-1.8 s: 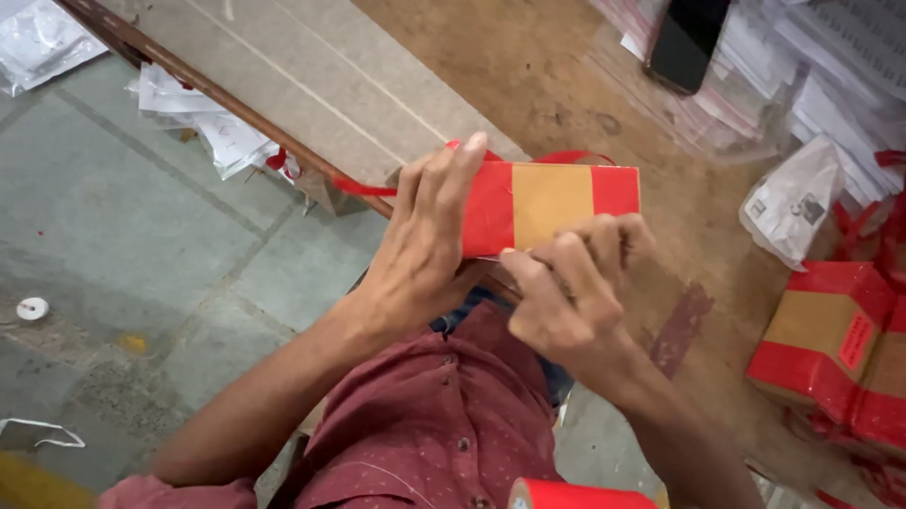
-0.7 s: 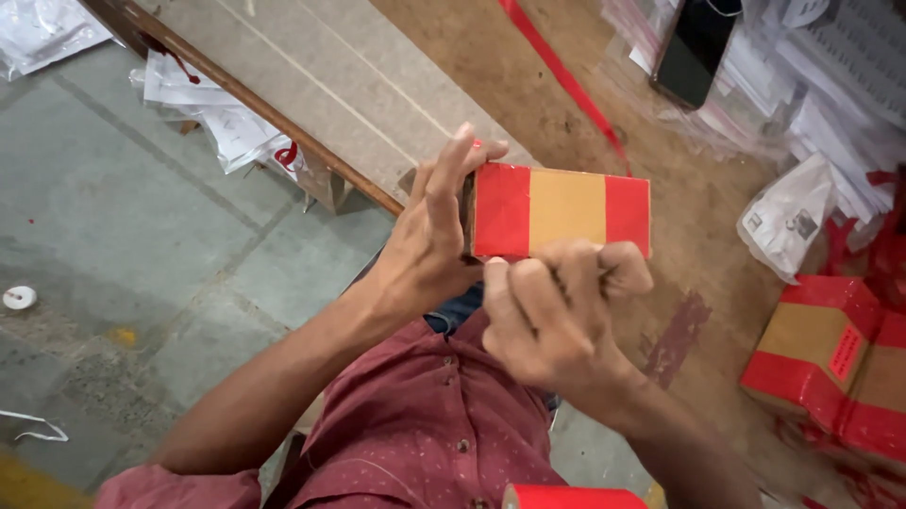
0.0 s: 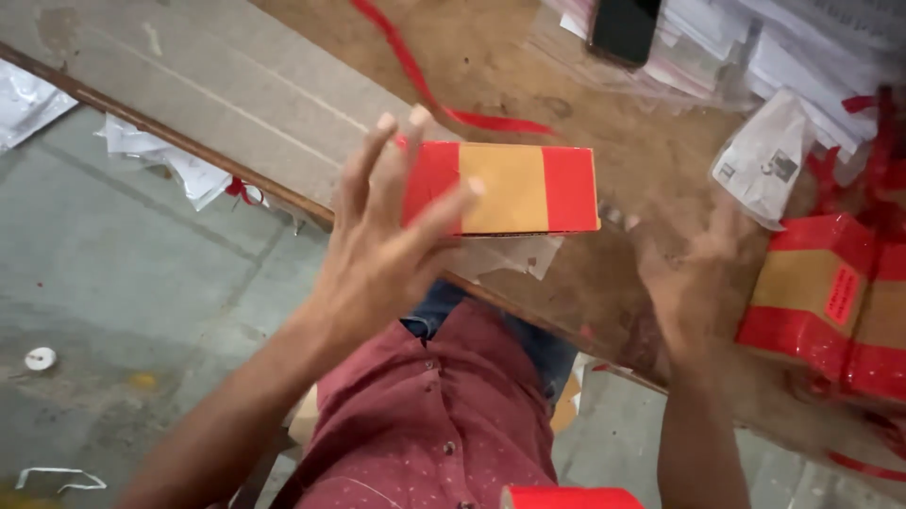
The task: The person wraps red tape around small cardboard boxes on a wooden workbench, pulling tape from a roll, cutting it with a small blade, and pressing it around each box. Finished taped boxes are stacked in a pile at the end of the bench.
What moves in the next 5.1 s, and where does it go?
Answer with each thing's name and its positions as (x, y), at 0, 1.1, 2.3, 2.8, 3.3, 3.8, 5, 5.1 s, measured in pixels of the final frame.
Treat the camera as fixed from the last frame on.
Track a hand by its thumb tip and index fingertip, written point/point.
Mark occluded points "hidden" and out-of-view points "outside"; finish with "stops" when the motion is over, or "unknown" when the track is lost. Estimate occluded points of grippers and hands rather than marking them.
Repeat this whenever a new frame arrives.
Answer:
small cardboard box with red tape bands: (501, 188) (480, 187) (494, 181) (496, 177) (481, 167) (471, 173) (535, 185) (535, 185)
roll of red tape: (572, 499) (572, 499) (572, 499) (572, 499) (572, 499) hidden (637, 448) (595, 380)
left hand: (451, 250)/(471, 186) (457, 258)/(480, 241) (453, 249)/(482, 240) (469, 253)/(503, 220) (446, 276)/(458, 266) (426, 226)/(451, 199) unknown
right hand: (640, 221)/(661, 195) (525, 214)/(509, 139) (545, 163)/(498, 114) (544, 166)/(497, 122) (525, 216)/(480, 167) (511, 242)/(466, 191) (675, 483)/(669, 467) (605, 428)/(613, 393)

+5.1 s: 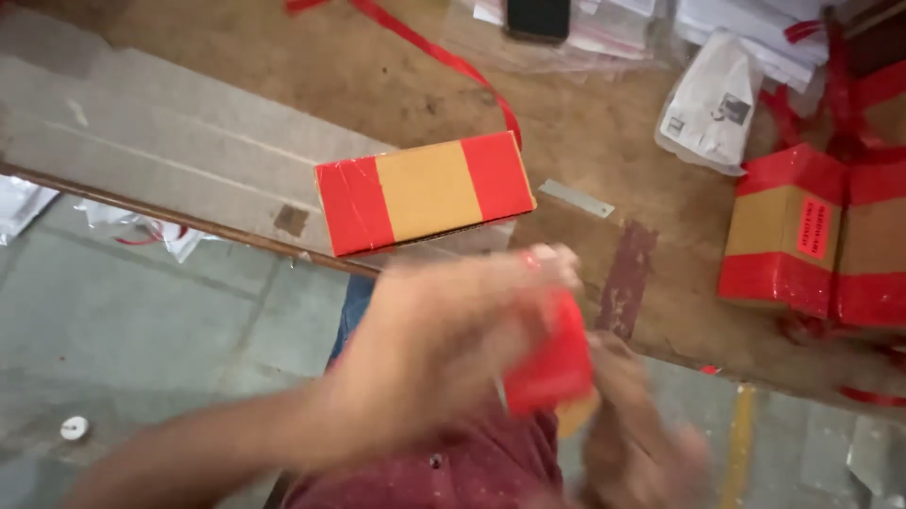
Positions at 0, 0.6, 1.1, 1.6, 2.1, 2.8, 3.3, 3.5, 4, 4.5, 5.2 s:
small cardboard box with red tape bands: (426, 192) (422, 184) (424, 181) (423, 185) (405, 177) (386, 138) (380, 141) (376, 150) (392, 141) stops
roll of red tape: (545, 356) (524, 258) (520, 250) (513, 253) (486, 141) (495, 206) (494, 209) (494, 209) (510, 215) (511, 213) (501, 231)
small metal blade: (576, 198) (576, 198) (576, 198) (576, 198) (576, 198) (576, 198) (562, 200) (562, 257) (602, 304) (571, 158) (565, 156)
left hand: (538, 336)/(566, 293) (510, 173)/(503, 151) (462, 138)/(453, 55) (465, 230)/(484, 129) (432, 194)/(425, 118) (459, 155)/(450, 41) (433, 163)/(504, 134) (442, 180)/(493, 145) (458, 225)/(485, 176) (525, 235)/(484, 156) (502, 193)/(482, 159)
right hand: (588, 406)/(590, 369) (507, 284)/(522, 256) (502, 274)/(512, 249) (497, 274)/(508, 251) (458, 111)/(472, 80) (478, 179)/(525, 154) (548, 262)/(576, 193) (536, 326)/(573, 260) (605, 314)/(596, 309) (595, 171)/(602, 153) (577, 173)/(570, 154)

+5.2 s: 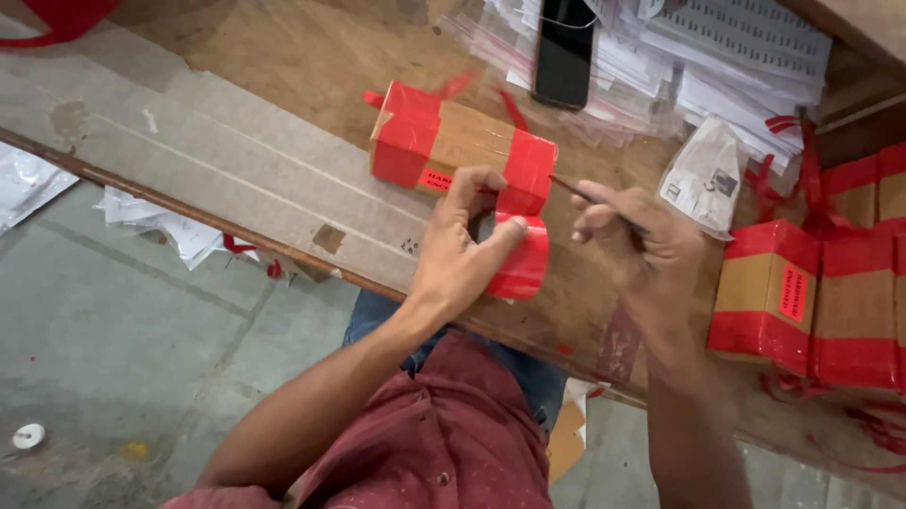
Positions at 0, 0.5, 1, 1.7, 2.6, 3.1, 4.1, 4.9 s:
small cardboard box with red tape bands: (463, 148) (463, 149) (463, 152) (454, 159) (444, 144) (429, 132) (446, 146) (440, 154)
roll of red tape: (512, 257) (506, 267) (503, 271) (403, 275) (348, 254) (352, 262) (454, 248) (447, 248)
small metal blade: (583, 195) (555, 198) (540, 204) (523, 178) (514, 251) stops
left hand: (518, 222)/(502, 189) (505, 210)/(469, 157) (502, 212)/(464, 158) (400, 231)/(322, 163) (353, 223)/(282, 146) (364, 237)/(286, 155) (403, 178)/(334, 123) (410, 267)/(416, 174)
right hand: (593, 212)/(587, 194) (552, 190)/(543, 192) (532, 204)/(535, 190) (549, 197)/(540, 183) (513, 205)/(508, 134) (463, 180)/(444, 128) (460, 271)/(482, 249) (450, 265)/(480, 251)

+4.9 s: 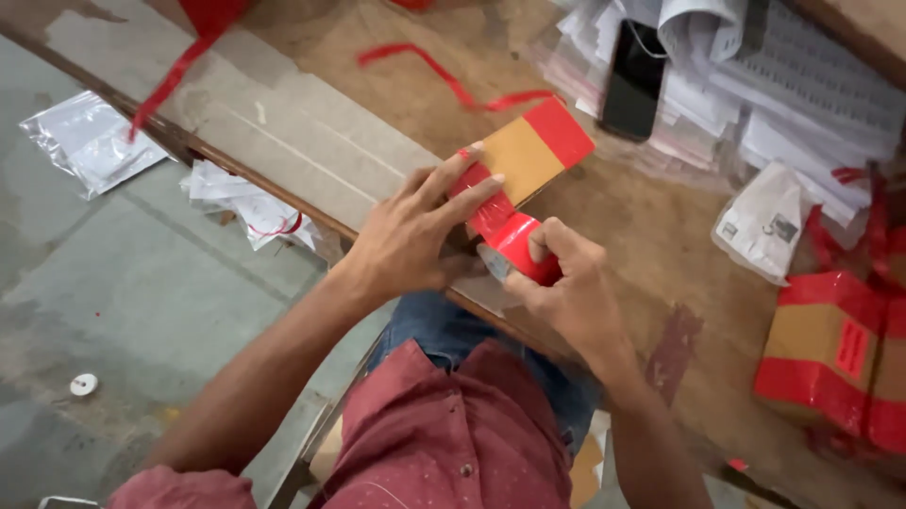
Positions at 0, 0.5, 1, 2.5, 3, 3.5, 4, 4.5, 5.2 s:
small cardboard box with red tape bands: (517, 160) (480, 121) (488, 139) (480, 131) (480, 131) (460, 139) stops
roll of red tape: (518, 252) (470, 181) (495, 243) (488, 210) (485, 228) (464, 241) stops
small metal blade: (574, 263) (574, 263) hidden (561, 312) (526, 101) (522, 163) (463, 173) (448, 176) (459, 173)
left hand: (471, 266)/(494, 177) (460, 213)/(420, 116) (459, 221)/(394, 101) (488, 240)/(416, 148) (492, 231)/(424, 146) (446, 195)/(438, 151) (436, 201)/(435, 150) (437, 201)/(428, 142) (438, 207)/(423, 134)
right hand: (512, 269)/(545, 259) (453, 159)/(487, 119) (505, 214)/(511, 136) (564, 355)/(574, 330) (566, 126)/(564, 109) (549, 163)/(560, 161) (494, 176)/(493, 160) (479, 183)/(473, 164) (495, 179)/(487, 156)

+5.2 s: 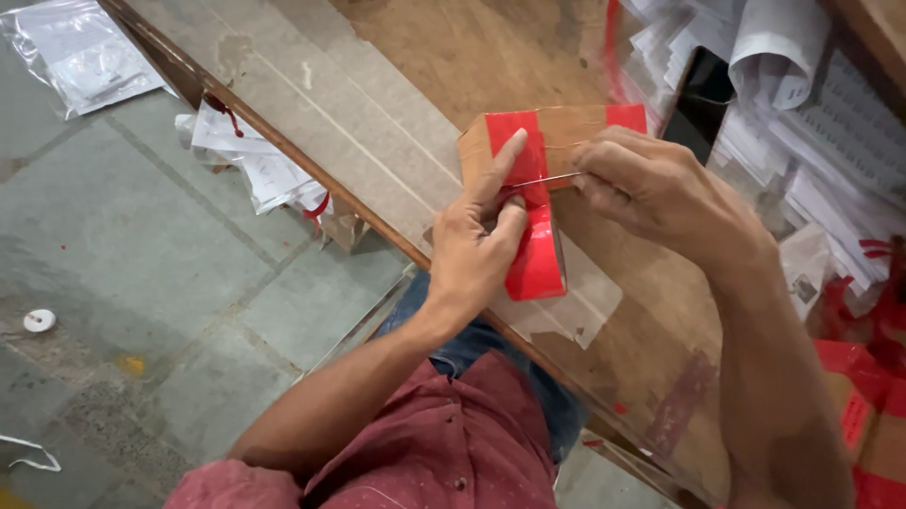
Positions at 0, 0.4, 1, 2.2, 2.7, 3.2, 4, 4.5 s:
small cardboard box with red tape bands: (552, 146) (553, 145) (552, 146) (537, 141) (539, 139) (546, 136) (558, 125) outside
roll of red tape: (534, 257) (535, 257) (536, 258) (539, 253) (542, 255) (540, 273) (505, 305) (455, 322)
small metal blade: (545, 180) (536, 182) (526, 186) (523, 186) (514, 185) (596, 176) (617, 221) (617, 221)
left hand: (511, 210)/(515, 131) (512, 209)/(514, 130) (513, 205)/(499, 127) (524, 191)/(472, 114) (524, 192)/(476, 114) (530, 222)/(504, 141) (509, 246)/(514, 201) (461, 262)/(470, 227)
right hand: (581, 194)/(580, 168) (574, 202)/(584, 183) (553, 209)/(553, 181) (566, 184)/(552, 165) (567, 200)/(536, 169) (622, 180)/(613, 168) (591, 184)/(634, 84) (479, 40)/outside

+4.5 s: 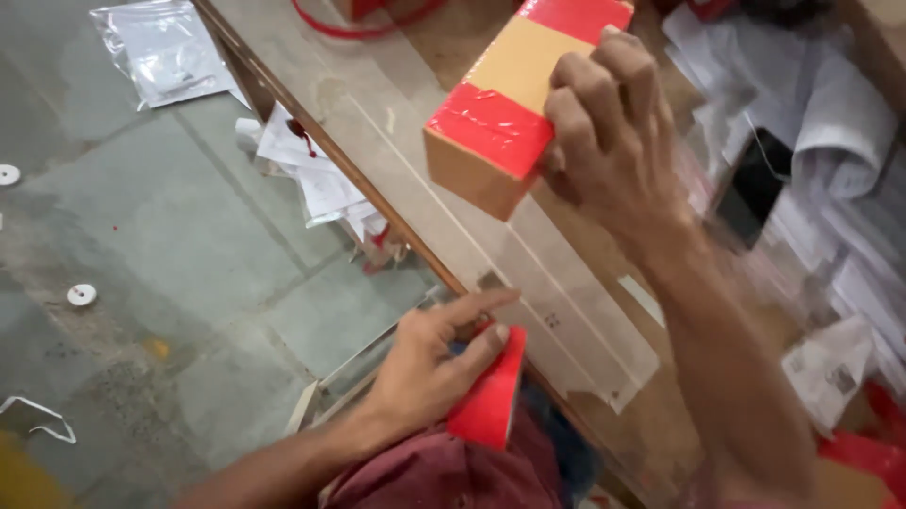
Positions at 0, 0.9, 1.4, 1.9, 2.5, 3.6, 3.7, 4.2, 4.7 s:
small cardboard box with red tape bands: (521, 93) (422, 8) hidden hidden hidden hidden hidden hidden hidden
roll of red tape: (488, 393) (454, 390) (517, 389) (579, 444) (560, 441) (571, 436) (589, 442) (595, 433) (595, 433)
left hand: (502, 333)/(513, 297) (461, 330)/(474, 302) (533, 353)/(521, 250) (583, 414)/(580, 307) (568, 504)/(560, 428) (552, 470)/(546, 448) (574, 493)/(582, 478) outside outside
right hand: (549, 128)/(559, 98) (397, 83)/(422, 10) (570, 342)/(552, 292) (605, 420)/(616, 402) (612, 437)/(621, 431) (632, 391)/(676, 366) (649, 411)/(682, 395) (621, 495)/(641, 465) (628, 500)/(625, 487)

